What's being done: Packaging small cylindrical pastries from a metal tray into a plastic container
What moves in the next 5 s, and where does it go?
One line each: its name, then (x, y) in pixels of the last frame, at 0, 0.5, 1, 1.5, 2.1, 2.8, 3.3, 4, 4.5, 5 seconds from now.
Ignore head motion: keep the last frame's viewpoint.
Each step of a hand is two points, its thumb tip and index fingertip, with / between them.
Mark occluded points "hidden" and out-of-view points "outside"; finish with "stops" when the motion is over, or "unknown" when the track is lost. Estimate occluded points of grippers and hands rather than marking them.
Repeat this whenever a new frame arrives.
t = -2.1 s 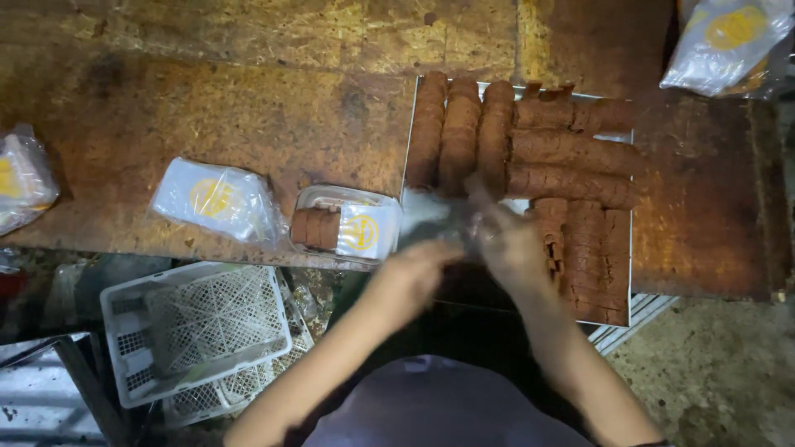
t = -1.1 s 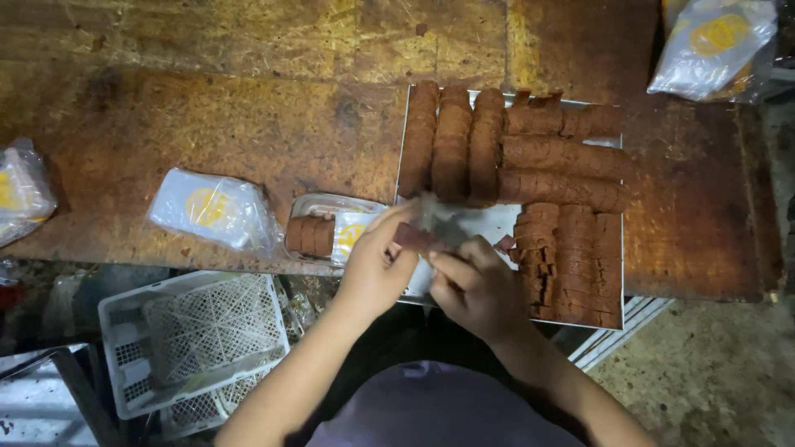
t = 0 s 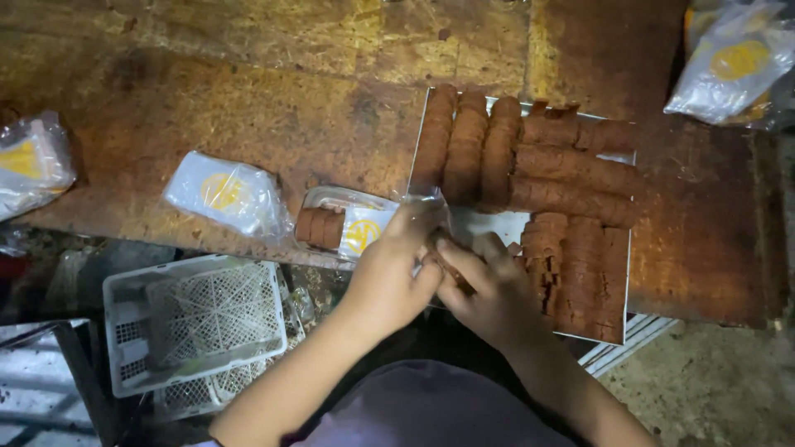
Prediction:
brown pastry slice: (437, 246) (476, 269) hidden hidden hidden hidden hidden hidden hidden hidden
brown pastry slice: hidden hidden (433, 264) (450, 251) hidden hidden hidden hidden hidden hidden
brown pastry slice: hidden hidden hidden hidden hidden (458, 258) (501, 252) hidden hidden hidden
brown pastry slice: hidden hidden hidden hidden hidden hidden hidden (485, 246) (455, 259) (542, 219)
clear wrapper with yellow logo: (426, 217) (461, 262) hidden hidden hidden hidden hidden hidden hidden hidden
clear wrapper with yellow logo: hidden (366, 238) (374, 231) (428, 218) hidden hidden hidden hidden hidden hidden
clear wrapper with yellow logo: hidden hidden hidden (367, 235) (368, 229) (435, 255) (490, 244) hidden hidden hidden
clear wrapper with yellow logo: hidden hidden hidden hidden hidden hidden hidden (441, 243) (447, 223) (528, 202)
left hand: (441, 260)/(451, 221) (433, 257)/(447, 245) (384, 244)/(392, 236) (440, 250)/(461, 222) (397, 245)/(400, 240) (447, 268)/(461, 245) (470, 275)/(481, 260) (431, 258)/(450, 244) (436, 266)/(456, 236) (409, 254)/(410, 243)
right hand: (445, 269)/(435, 246) (498, 251)/(486, 241) (424, 255)/(430, 254) (447, 268)/(455, 253) (497, 275)/(474, 240) (465, 267)/(472, 259) (512, 244)/(513, 211) (483, 259)/(510, 242) (446, 289)/(450, 260) (545, 259)/(539, 224)

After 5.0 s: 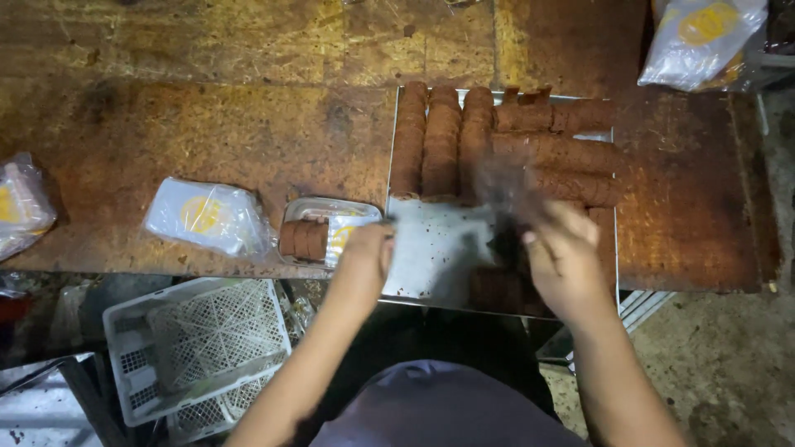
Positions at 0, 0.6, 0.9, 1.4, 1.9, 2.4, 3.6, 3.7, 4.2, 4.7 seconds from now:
brown pastry slice: hidden (450, 230) (422, 234) hidden hidden hidden hidden hidden hidden hidden
brown pastry slice: hidden hidden hidden (470, 248) (431, 238) hidden hidden hidden hidden hidden
brown pastry slice: hidden hidden hidden hidden hidden hidden (484, 254) (460, 263) (494, 261) hidden
clear wrapper with yellow logo: (348, 240) (351, 232) (409, 230) (426, 236) (425, 227) (464, 246) hidden hidden hidden hidden
clear wrapper with yellow logo: hidden hidden hidden hidden hidden (352, 242) (434, 247) (452, 253) (476, 263) hidden
left hand: (395, 253)/(395, 242) (377, 241)/(388, 234) (406, 251)/(417, 210) (419, 257)/(426, 238) (430, 254)/(438, 213) (433, 271)/(443, 257) (449, 282)/(472, 251) (445, 266)/(461, 234) (449, 277)/(462, 259) (371, 244)/(372, 247)
right hand: (528, 245)/(519, 210) (443, 249)/(455, 219) (440, 256)/(438, 235) (476, 252)/(473, 219) (445, 278)/(431, 238) (492, 239)/(483, 219) (482, 249)/(474, 228) (475, 261)/(472, 235) (499, 266)/(494, 265) (497, 277)/(496, 254)

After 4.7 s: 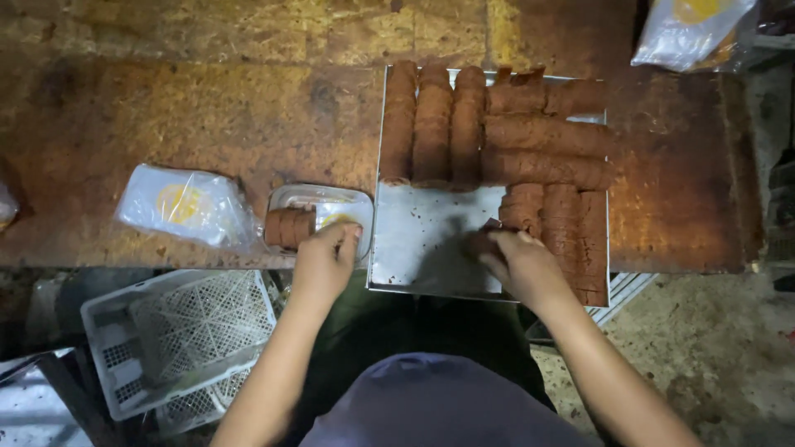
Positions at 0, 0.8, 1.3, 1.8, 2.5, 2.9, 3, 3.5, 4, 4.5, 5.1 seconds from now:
brown pastry slice: (479, 245) (451, 231) hidden hidden hidden hidden hidden hidden hidden hidden hidden
brown pastry slice: hidden hidden (463, 190) (403, 226) (456, 178) hidden hidden hidden hidden hidden hidden
brown pastry slice: hidden hidden hidden hidden hidden (427, 202) (429, 200) (432, 230) (453, 196) hidden hidden
brown pastry slice: hidden hidden hidden hidden hidden hidden hidden hidden hidden (400, 187) (423, 222)
clear wrapper with yellow logo: (338, 225) (432, 222) hidden hidden hidden hidden hidden hidden hidden hidden hidden
clear wrapper with yellow logo: hidden (336, 231) (334, 226) (388, 215) (433, 179) hidden hidden hidden hidden hidden hidden
clear wrapper with yellow logo: hidden hidden hidden hidden (332, 230) (336, 223) (335, 224) (416, 205) (445, 187) hidden hidden
clear wrapper with yellow logo: hidden hidden hidden hidden hidden hidden hidden hidden (336, 228) (334, 219) (400, 200)
left hand: (359, 234)/(360, 237) (451, 272)/(466, 246) (371, 239)/(368, 234) (398, 241)/(410, 205) (379, 247)/(386, 233) (369, 244)/(370, 241) (370, 246)/(376, 234) (415, 239)/(423, 203) (400, 239)/(408, 229) (356, 233)/(364, 228) (414, 247)/(433, 223)
right hand: (487, 265)/(487, 242) (457, 246)/(466, 212) (463, 204)/(467, 177) (408, 249)/(407, 236) (460, 199)/(453, 163) (438, 200)/(436, 197) (435, 208)/(441, 190) (426, 257)/(428, 216) (472, 193)/(468, 151) (399, 200)/(403, 176) (415, 224)/(412, 194)

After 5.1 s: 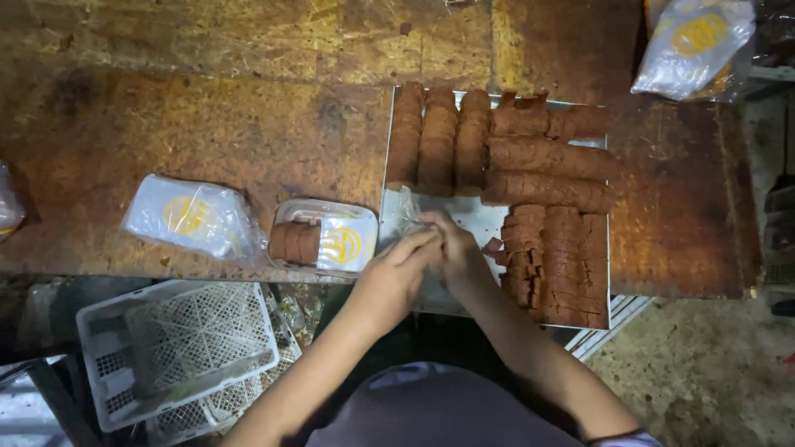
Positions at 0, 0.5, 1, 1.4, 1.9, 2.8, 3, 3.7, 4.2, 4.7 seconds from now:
brown pastry slice: hidden (428, 200) (408, 249) (415, 225) hidden hidden hidden hidden hidden hidden
brown pastry slice: hidden hidden hidden hidden hidden (401, 243) (435, 236) hidden hidden hidden
brown pastry slice: hidden hidden hidden hidden hidden hidden hidden (399, 194) (409, 245) hidden
clear wrapper with yellow logo: (343, 245) (341, 237) (399, 231) (403, 207) (433, 252) hidden hidden hidden hidden hidden
clear wrapper with yellow logo: hidden hidden hidden hidden (342, 246) (393, 229) (418, 217) hidden hidden hidden
clear wrapper with yellow logo: hidden hidden hidden hidden hidden hidden (344, 243) (345, 235) (403, 225) hidden
left hand: (422, 263)/(441, 240) (375, 259)/(374, 259) (399, 249)/(409, 222) (420, 267)/(438, 250) (439, 281)/(456, 262) (399, 249)/(410, 217) (406, 259)/(420, 231) (370, 248)/(373, 245) (393, 250)/(404, 215) (379, 256)/(375, 249)
right hand: (422, 240)/(420, 210) (436, 210)/(441, 190) (404, 259)/(406, 243) (423, 263)/(437, 225) (464, 243)/(467, 234) (407, 254)/(404, 238) (426, 245)/(438, 194) (406, 204)/(408, 186) (402, 262)/(396, 233) (507, 149)/(507, 129)

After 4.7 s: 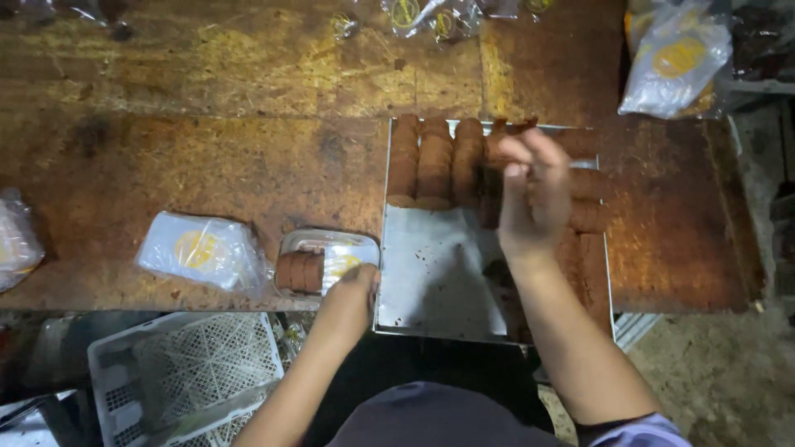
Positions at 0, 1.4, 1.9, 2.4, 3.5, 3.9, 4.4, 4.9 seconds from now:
brown pastry slice: hidden (432, 214) (432, 214) (430, 207) (409, 275) (448, 285) hidden hidden
brown pastry slice: hidden (408, 220) (408, 220) (408, 220) (408, 220) (408, 220) (411, 225) (413, 257)
clear wrapper with yellow logo: (348, 266) (436, 275) hidden hidden hidden hidden hidden hidden
clear wrapper with yellow logo: hidden (350, 269) (350, 266) (377, 272) (398, 255) (435, 272) hidden hidden
clear wrapper with yellow logo: hidden hidden hidden hidden hidden (349, 276) (348, 265) (385, 240)
left hand: (379, 281)/(376, 274) (407, 296)/(423, 281) (371, 289)/(378, 287) (390, 297)/(395, 288) (389, 279)/(397, 245) (403, 296)/(414, 272) (366, 278)/(371, 273) (405, 266)/(419, 237)
right hand: (494, 176)/(494, 157) (449, 243)/(435, 230) (451, 211)/(453, 203) (433, 219)/(435, 207) (398, 282)/(392, 274) (435, 252)/(428, 223) (415, 231)/(414, 216) (413, 268)/(418, 240)

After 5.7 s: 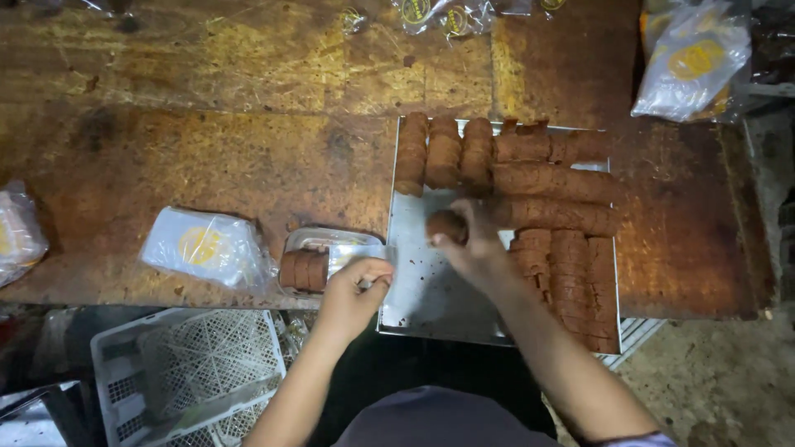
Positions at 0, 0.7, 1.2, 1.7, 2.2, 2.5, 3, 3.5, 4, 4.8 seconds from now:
metal baking tray: (501, 231) (501, 231) (501, 231) (500, 231) (498, 245) stops
brown pastry slice: (446, 227) (470, 286) (480, 265) hidden hidden hidden hidden hidden hidden hidden
brown pastry slice: hidden hidden hidden hidden hidden hidden (402, 264) (439, 255) hidden hidden
clear wrapper with yellow logo: (356, 262) (472, 299) (464, 259) hidden hidden hidden hidden hidden hidden hidden
clear wrapper with yellow logo: hidden (352, 276) (352, 276) (352, 264) (347, 264) (346, 265) (400, 255) (430, 246) hidden hidden
left hand: (388, 279)/(394, 269) (466, 339)/(477, 325) (471, 333)/(486, 306) (383, 274)/(373, 280) (371, 274)/(374, 276) (356, 272)/(358, 263) (399, 277)/(408, 245) (401, 280)/(409, 267) (373, 275)/(375, 269) (385, 282)/(391, 268)
right hand: (438, 239)/(451, 210) (467, 271)/(462, 257) (469, 265)/(485, 264) (446, 345)/(452, 339) (449, 361)/(454, 359) (451, 279)/(462, 271) (414, 276)/(422, 272) (437, 233)/(431, 213) (399, 223)/(404, 204) (448, 185)/(459, 142)

